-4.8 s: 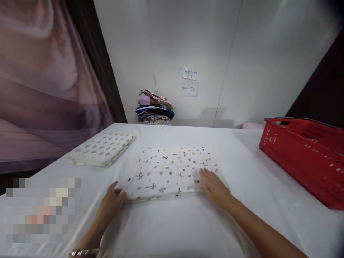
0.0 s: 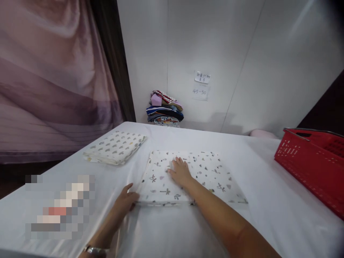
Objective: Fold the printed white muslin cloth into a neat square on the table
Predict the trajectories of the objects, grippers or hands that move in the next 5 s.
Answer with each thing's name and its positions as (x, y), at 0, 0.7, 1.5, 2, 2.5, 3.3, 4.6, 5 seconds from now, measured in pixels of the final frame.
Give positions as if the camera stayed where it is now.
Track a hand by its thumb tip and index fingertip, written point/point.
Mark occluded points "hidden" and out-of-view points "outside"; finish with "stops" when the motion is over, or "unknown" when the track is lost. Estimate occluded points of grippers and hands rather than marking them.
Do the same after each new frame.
white muslin cloth with small mixed prints: (189, 176) (209, 172) (210, 173) (208, 174) (207, 172) (210, 174) (207, 175) (207, 175)
left hand: (137, 191)/(134, 183) (232, 191)/(237, 173) (236, 195)/(241, 182) (222, 155)/(217, 156) (217, 153)/(211, 149) unknown
right hand: (169, 171)/(172, 162) (234, 171)/(224, 173) (229, 178)/(227, 171) (228, 181)/(226, 169) (229, 182)/(226, 170) (231, 183)/(226, 170) (231, 183)/(226, 172) (232, 183)/(228, 170)

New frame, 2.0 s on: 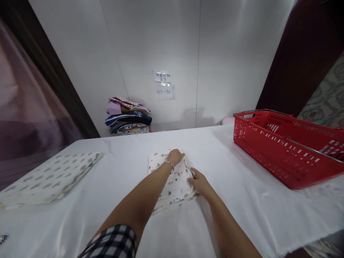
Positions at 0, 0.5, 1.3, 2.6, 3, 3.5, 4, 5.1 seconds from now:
left hand: (184, 155)/(181, 156) (181, 153)/(177, 150) unknown
right hand: (189, 180)/(189, 168) (190, 181)/(189, 169) (192, 182)/(189, 169) (192, 182)/(188, 171) (192, 181)/(190, 168) (191, 182)/(191, 168) (193, 180)/(192, 168) (197, 178)/(197, 178)

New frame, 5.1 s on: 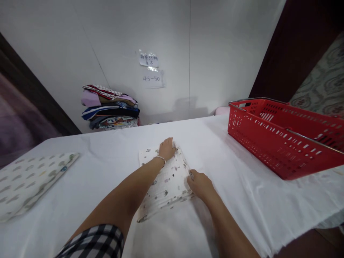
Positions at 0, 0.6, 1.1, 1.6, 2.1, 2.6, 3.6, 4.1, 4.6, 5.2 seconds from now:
white muslin cloth with small mixed prints: (163, 177) (164, 178) (165, 178) (165, 177) (165, 176) (164, 177) (161, 180) (162, 179) (161, 181) (158, 183)
left hand: (173, 147)/(173, 138) (177, 150)/(176, 144) (179, 151)/(177, 144) (181, 157)/(180, 150) (157, 214)/(158, 194) (145, 214)/(152, 199) (149, 208)/(153, 198) (150, 209)/(144, 195) (142, 216)/(143, 196) (144, 217)/(150, 199)
right hand: (190, 177)/(190, 176) (191, 180)/(190, 179) (191, 182)/(190, 183) (189, 183)/(192, 184) (191, 184)/(194, 187) (192, 183)/(195, 184) (184, 203)/(177, 193) (188, 200)/(179, 190) (187, 202)/(178, 193) (181, 204)/(174, 197)

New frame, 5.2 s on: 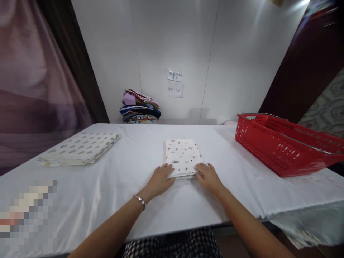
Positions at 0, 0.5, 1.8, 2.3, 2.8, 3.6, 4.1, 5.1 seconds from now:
left hand: (173, 176)/(175, 167) (184, 170)/(182, 161) (178, 156)/(177, 150) (178, 156)/(177, 151) (175, 153)/(174, 149) (175, 154)/(174, 150) (176, 153)/(174, 150) (200, 151)/(195, 154)
right hand: (198, 173)/(193, 169) (183, 158)/(186, 150) (193, 142)/(194, 143) (196, 141)/(196, 143) (195, 141)/(196, 144) (192, 139)/(193, 141) (194, 139)/(195, 143) (202, 154)/(199, 155)

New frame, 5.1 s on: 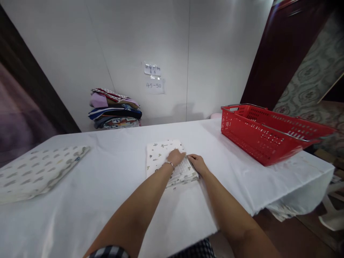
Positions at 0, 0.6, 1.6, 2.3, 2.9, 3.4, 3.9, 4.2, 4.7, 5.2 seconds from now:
left hand: (185, 153)/(181, 156) (184, 154)/(184, 158) (195, 177)/(191, 174) (194, 173)/(193, 176) (192, 175)/(191, 177) (195, 176)/(193, 176) (195, 173)/(192, 176) (195, 172)/(193, 175) (195, 179)/(196, 177) (167, 189)/(170, 181)
right hand: (188, 157)/(185, 158) (188, 159)/(184, 158) (195, 165)/(195, 166) (193, 168)/(195, 169) (193, 167)/(195, 168) (194, 167)/(195, 168) (194, 167)/(196, 168) (195, 167)/(195, 169) (192, 157)/(191, 159) (184, 169)/(182, 171)

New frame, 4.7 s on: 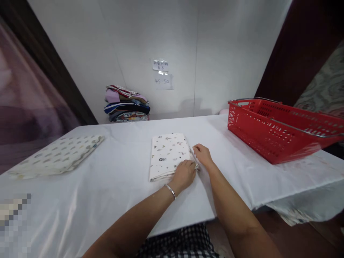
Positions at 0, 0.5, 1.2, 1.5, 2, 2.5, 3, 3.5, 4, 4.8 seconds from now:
white muslin cloth with small mixed prints: (171, 156) (171, 153) (170, 155) (167, 160) (168, 158) (170, 160) (170, 163) (170, 166) (169, 165) (169, 162)
left hand: (195, 170)/(196, 168) (167, 176)/(171, 170) (148, 179)/(154, 171) (141, 182)/(147, 175) (161, 173)/(163, 163) (161, 169)/(162, 160) (165, 154)/(163, 147) (167, 142)/(164, 137) (167, 143)/(164, 138) (159, 149)/(154, 146)
right hand: (193, 149)/(192, 151) (185, 160)/(183, 161) (182, 166)/(181, 168) (178, 173)/(175, 176) (160, 157)/(161, 148) (171, 152)/(177, 144) (167, 143)/(174, 136) (169, 144)/(176, 138) (173, 143)/(180, 137) (190, 144)/(191, 141)

